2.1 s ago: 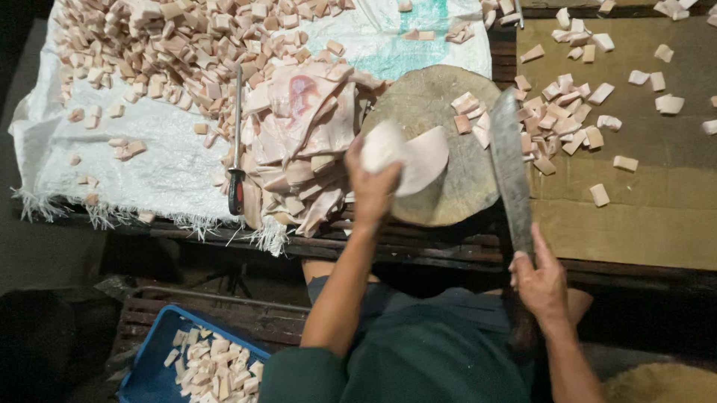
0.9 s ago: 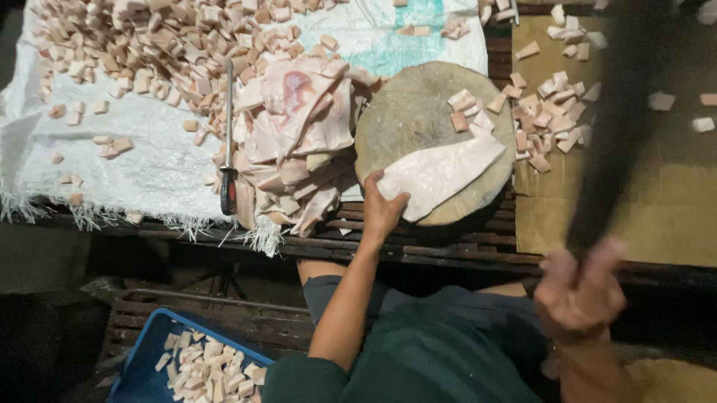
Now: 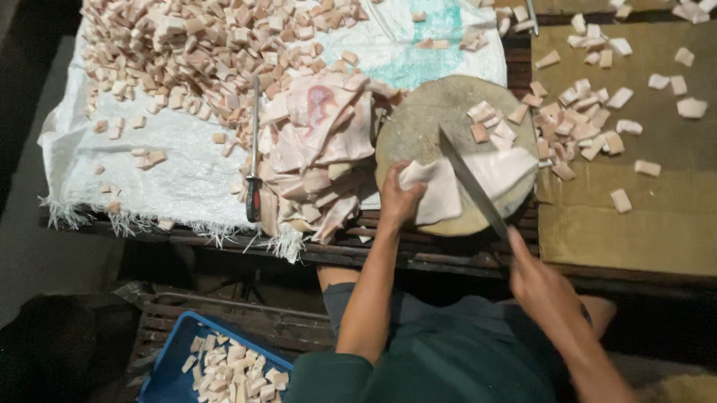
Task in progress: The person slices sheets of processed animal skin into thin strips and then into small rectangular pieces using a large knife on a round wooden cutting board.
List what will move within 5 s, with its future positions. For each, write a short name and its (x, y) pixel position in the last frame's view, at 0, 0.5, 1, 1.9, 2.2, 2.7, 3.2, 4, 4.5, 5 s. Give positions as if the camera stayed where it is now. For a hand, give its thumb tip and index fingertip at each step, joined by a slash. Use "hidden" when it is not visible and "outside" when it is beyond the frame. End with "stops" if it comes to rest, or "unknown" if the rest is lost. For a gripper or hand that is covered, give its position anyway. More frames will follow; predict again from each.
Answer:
large machete-like knife: (482, 199) (472, 176) (457, 148) (481, 200) (467, 186) (550, 157) (456, 197) (438, 204) (447, 192) (487, 184)
long pale sheet of animal skin: (454, 185) (433, 188) (456, 202) (435, 190) (429, 187) (431, 187) (436, 195) (421, 198) (432, 217) (424, 211)
left hand: (420, 184)/(405, 163) (437, 175)/(420, 154) (462, 187)/(454, 168) (418, 177)/(418, 170) (415, 177)/(401, 167) (408, 176)/(395, 167) (416, 188)/(409, 181) (400, 188)/(389, 182) (419, 196)/(411, 184) (399, 211)/(395, 209)
right hand: (515, 264)/(512, 227) (500, 238)/(499, 205) (489, 216)/(488, 183) (505, 267)/(510, 232) (494, 262)/(501, 234) (524, 266)/(540, 254) (488, 268)/(488, 233) (480, 283)/(476, 245) (480, 252)/(471, 221) (509, 280)/(520, 247)

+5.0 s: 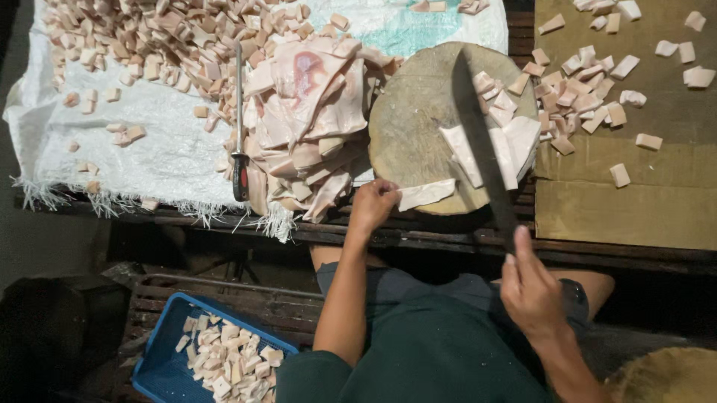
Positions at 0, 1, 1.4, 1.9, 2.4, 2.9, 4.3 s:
large machete-like knife: (488, 166) (478, 177) (459, 190) (453, 193) (554, 167) (467, 208) (527, 156)
narrow pale skin strip: (460, 154) (460, 154) (460, 154) (460, 154) (478, 159) (419, 88) (433, 179)
left hand: (398, 194)/(394, 192) (412, 190)/(407, 186) (414, 185)/(409, 182) (404, 190)/(402, 179) (457, 144)/(468, 122) (407, 98)/(403, 82) (417, 200)/(411, 180)
right hand: (509, 264)/(521, 231) (505, 272)/(510, 236) (498, 272)/(495, 237) (494, 276)/(492, 241) (548, 245)/(567, 214) (511, 289)/(518, 253) (528, 260)/(551, 238)

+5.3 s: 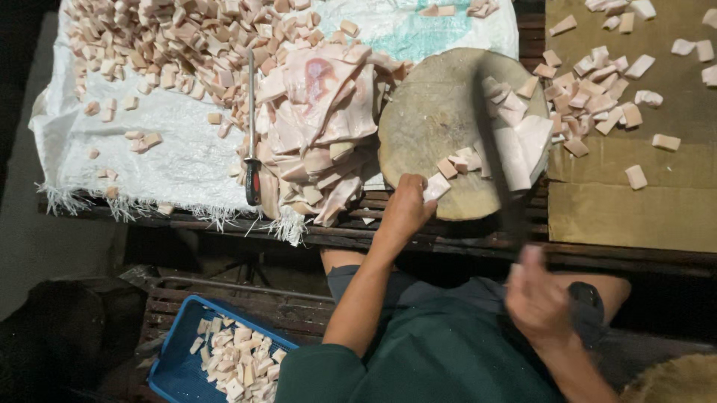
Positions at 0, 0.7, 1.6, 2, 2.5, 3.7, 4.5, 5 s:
large machete-like knife: (499, 174) (458, 204) (587, 185) (453, 227) (486, 183) (494, 187) (494, 180) (488, 175)
wide pale skin strip: (512, 160) (512, 160) (507, 147) (389, 98) (429, 201) (450, 196) (441, 203) (440, 202)
left hand: (434, 204)/(424, 186) (406, 195)/(395, 177) (496, 138)/(493, 131) (383, 106)/(375, 81) (410, 207)/(404, 193) (441, 216)/(426, 194) (426, 203)/(420, 196) (429, 198)/(423, 192)
right hand: (518, 273)/(525, 256) (499, 284)/(497, 251) (576, 262)/(600, 230) (505, 300)/(502, 261) (513, 258)/(519, 226) (532, 264)/(535, 233) (531, 272)/(534, 239) (526, 272)/(526, 234)

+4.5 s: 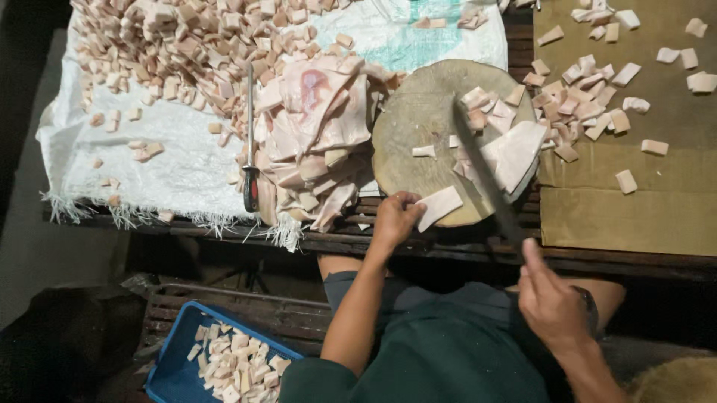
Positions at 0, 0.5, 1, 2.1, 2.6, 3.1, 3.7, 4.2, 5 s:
large machete-like knife: (488, 185) (482, 179) (474, 183) (512, 178) (619, 168) (497, 210) (488, 175) (442, 187) (446, 179)
wide pale skin strip: (437, 207) (436, 206) (433, 204) (453, 189) hidden hidden hidden hidden hidden
triangular pale skin piece: (516, 152) (516, 152) (516, 152) (516, 152) (526, 148) (438, 75) (434, 175) (429, 179) (439, 174)
left hand: (422, 207)/(416, 200) (425, 202)/(419, 196) (425, 197)/(419, 194) (438, 176)/(429, 163) (515, 156)/(502, 129) (431, 79)/(425, 67) (432, 192)/(410, 162) (429, 215)/(409, 189) (447, 196)/(421, 176)
right hand: (524, 276)/(527, 243) (520, 276)/(520, 238) (511, 271)/(509, 236) (527, 260)/(536, 226) (591, 246)/(622, 216) (531, 287)/(542, 252) (514, 249)/(519, 216) (486, 260)/(480, 226) (489, 250)/(485, 214)

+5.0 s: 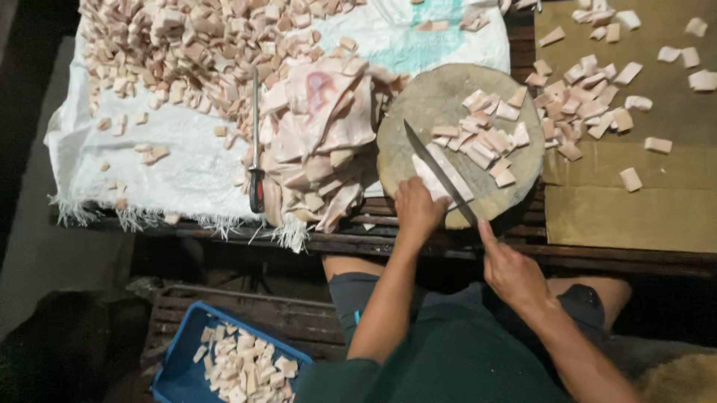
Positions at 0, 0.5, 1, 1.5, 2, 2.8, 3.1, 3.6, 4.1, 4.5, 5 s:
large machete-like knife: (446, 182) (440, 166) (445, 175) (464, 208) (480, 186) (473, 197) (470, 180) (508, 189) (536, 188) (480, 220) (477, 189)
triangular pale skin piece: (438, 177) (438, 180) (437, 198) (437, 205) (428, 183) (433, 186) (428, 180) hidden hidden hidden hidden
tapered pale skin strip: hidden hidden hidden hidden hidden (443, 170) (443, 170) (443, 170) (453, 178) (410, 123) (435, 194)
left hand: (447, 199)/(421, 180) (442, 183)/(423, 168) (432, 192)/(426, 182) (425, 198)/(420, 194) (431, 182)/(405, 163) (422, 201)/(427, 196) (407, 191)/(417, 185) (431, 172)/(430, 154) (436, 177)/(433, 163) (408, 124)/(407, 116) (419, 193)/(420, 185)
right hand: (489, 252)/(484, 216) (476, 234)/(472, 198) (475, 238)/(476, 202) (522, 280)/(508, 244) (514, 270)/(519, 234) (508, 275)/(511, 238) (513, 273)/(517, 236) (528, 260)/(536, 226) (550, 265)/(565, 236) (518, 295)/(528, 259) (509, 258)/(512, 223)

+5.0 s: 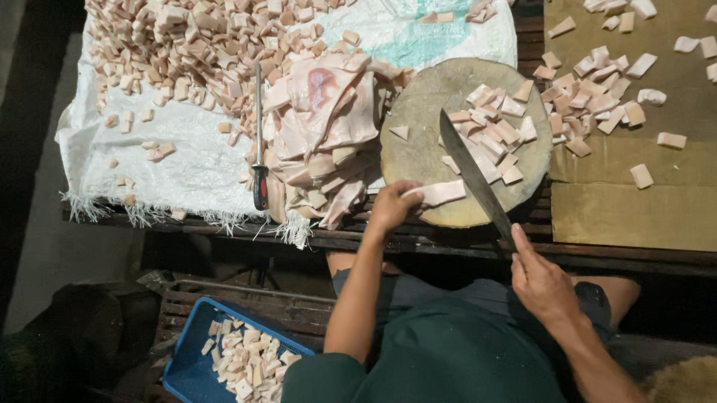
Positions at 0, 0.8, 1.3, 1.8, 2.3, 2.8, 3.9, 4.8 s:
large machete-like knife: (479, 187) (510, 167) (503, 167) (498, 163) (523, 167) (581, 176) (482, 165) (527, 157)
long pale skin strip: (478, 160) (478, 160) (478, 160) (478, 160) (478, 160) (486, 154) (445, 179) (437, 185)
left hand: (420, 191)/(422, 183) (412, 199)/(411, 192) (418, 198)/(417, 191) (420, 196)/(414, 191) (421, 181)/(419, 171) (465, 146)/(470, 132) (442, 207)/(437, 173) (421, 207)/(416, 181)
right hand: (513, 258)/(516, 223) (534, 270)/(545, 239) (528, 270)/(538, 236) (523, 271)/(529, 254) (539, 254)/(549, 220) (582, 255)/(601, 223) (514, 232)/(517, 200) (543, 267)/(550, 243)

